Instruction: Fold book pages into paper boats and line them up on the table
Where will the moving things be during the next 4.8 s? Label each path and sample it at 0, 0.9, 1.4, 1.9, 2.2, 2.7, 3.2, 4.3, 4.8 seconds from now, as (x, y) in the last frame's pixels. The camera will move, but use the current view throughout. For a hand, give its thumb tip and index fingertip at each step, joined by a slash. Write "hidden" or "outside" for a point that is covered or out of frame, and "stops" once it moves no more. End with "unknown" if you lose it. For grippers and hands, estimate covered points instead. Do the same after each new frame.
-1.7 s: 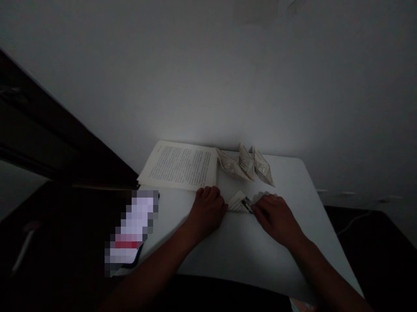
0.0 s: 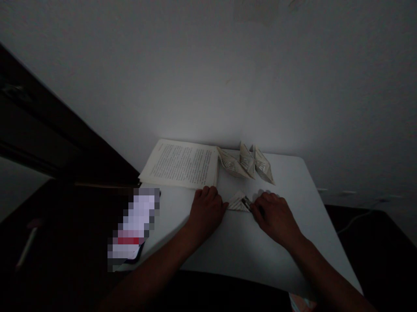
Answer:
left hand: (226, 204)/(219, 203) (240, 219)/(240, 219) (239, 221)/(240, 218) (237, 222)/(241, 213) (234, 220)/(237, 213) (223, 217)/(223, 209) (238, 215)/(243, 205) (243, 205)/(240, 207) (246, 209)/(241, 210)
right hand: (252, 205)/(257, 211) (252, 205)/(257, 210) (252, 206)/(256, 209) (252, 205)/(257, 210) (252, 205)/(257, 211) (252, 205)/(257, 211) (251, 205)/(256, 215) (243, 203)/(246, 203) (243, 205)/(246, 207)

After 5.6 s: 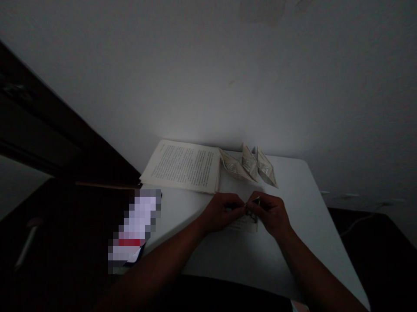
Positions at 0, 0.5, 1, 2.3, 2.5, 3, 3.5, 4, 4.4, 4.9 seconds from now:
folded book page with dark illustration: (247, 217) (244, 221) (242, 224) (241, 206) (240, 204) (238, 214) (239, 218) (240, 223) (240, 218) (240, 215)
left hand: (247, 211)/(243, 215) (245, 210)/(241, 216) (242, 214)/(239, 219) (239, 197)/(236, 205) (237, 194)/(236, 201) (239, 197)/(237, 206) (240, 202)/(239, 204) stops
right hand: (247, 204)/(251, 211) (247, 204)/(251, 212) (248, 202)/(256, 217) (246, 200)/(246, 206) (247, 199)/(242, 200) (244, 201)/(241, 203) stops

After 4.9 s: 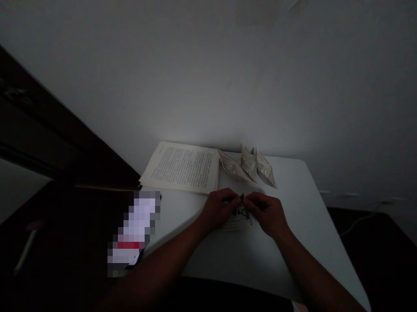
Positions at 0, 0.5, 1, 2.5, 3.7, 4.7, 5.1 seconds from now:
folded book page with dark illustration: (239, 216) (240, 215) (240, 212) (241, 201) (240, 199) (240, 209) (236, 222)
left hand: (241, 201)/(240, 205) (241, 201)/(240, 206) (241, 200)/(241, 204) (241, 197)/(239, 206) (231, 191)/(232, 199) (241, 201)/(238, 205) (241, 200)/(239, 204)
right hand: (244, 201)/(244, 205) (245, 200)/(244, 205) (245, 201)/(244, 205) (245, 200)/(242, 204) (247, 198)/(251, 214) (248, 201)/(247, 206) (243, 205)/(243, 210)

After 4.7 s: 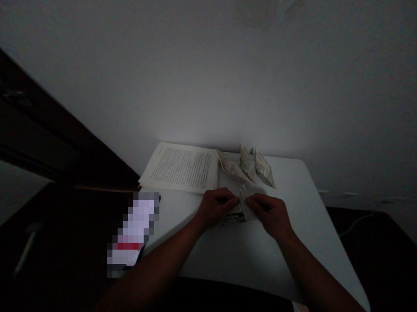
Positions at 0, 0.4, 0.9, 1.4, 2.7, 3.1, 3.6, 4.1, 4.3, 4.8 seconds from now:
folded book page with dark illustration: (239, 209) (235, 222) (236, 221) (236, 217) (237, 195) (238, 194) (238, 193) (241, 197) stops
left hand: (240, 201)/(237, 205) (240, 201)/(238, 204) (242, 203)/(240, 206) (239, 201)/(238, 206) (235, 192)/(233, 200) (231, 189)/(234, 201) (239, 197)/(239, 200) (237, 197)/(240, 199) (241, 203)/(242, 195) (242, 207)/(240, 189)
right hand: (247, 201)/(246, 206) (242, 205)/(242, 210) (243, 205)/(244, 210) (243, 203)/(243, 208) (244, 202)/(243, 210) (246, 199)/(246, 209) (245, 199)/(242, 199) (245, 198)/(243, 189) (244, 201)/(240, 187) (240, 208)/(238, 186)

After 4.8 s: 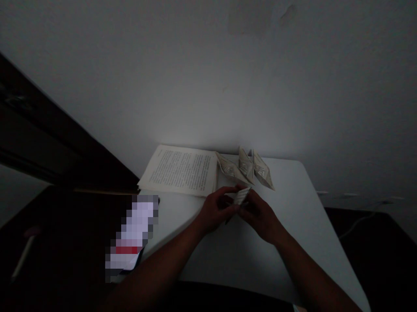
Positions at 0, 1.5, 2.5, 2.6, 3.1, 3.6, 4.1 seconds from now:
folded book page with dark illustration: (240, 200) (239, 199) (248, 206) stops
left hand: (241, 209)/(239, 191) (237, 203)/(233, 187) (238, 204)/(237, 195) (238, 204)/(238, 196) (236, 200)/(236, 193) (238, 201)/(238, 197) (239, 205)/(239, 196)
right hand: (239, 211)/(237, 188) (246, 208)/(245, 199) (252, 202)/(238, 206) (253, 202)/(236, 206) (258, 208)/(233, 214) (258, 205)/(233, 213) (257, 202)/(232, 215)

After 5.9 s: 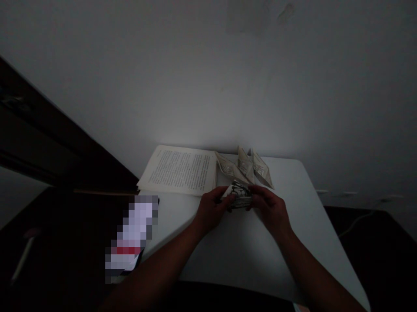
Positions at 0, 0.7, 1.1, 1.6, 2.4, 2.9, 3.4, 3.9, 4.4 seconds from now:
folded book page with dark illustration: (238, 195) (238, 196) (241, 196) (241, 198) (237, 204) (240, 203) (241, 198) stops
left hand: (234, 197)/(235, 192) (232, 196)/(235, 193) (235, 208)/(231, 184) (231, 201)/(231, 193) (237, 201)/(239, 209) (235, 201)/(240, 203) (230, 194)/(231, 193) (225, 192)/(225, 191) (226, 196)/(228, 193)
right hand: (252, 197)/(250, 189) (253, 195)/(249, 191) (256, 195)/(252, 193) (254, 197)/(251, 196) (251, 199)/(249, 200) (253, 198)/(250, 197) (256, 196)/(254, 196) stops

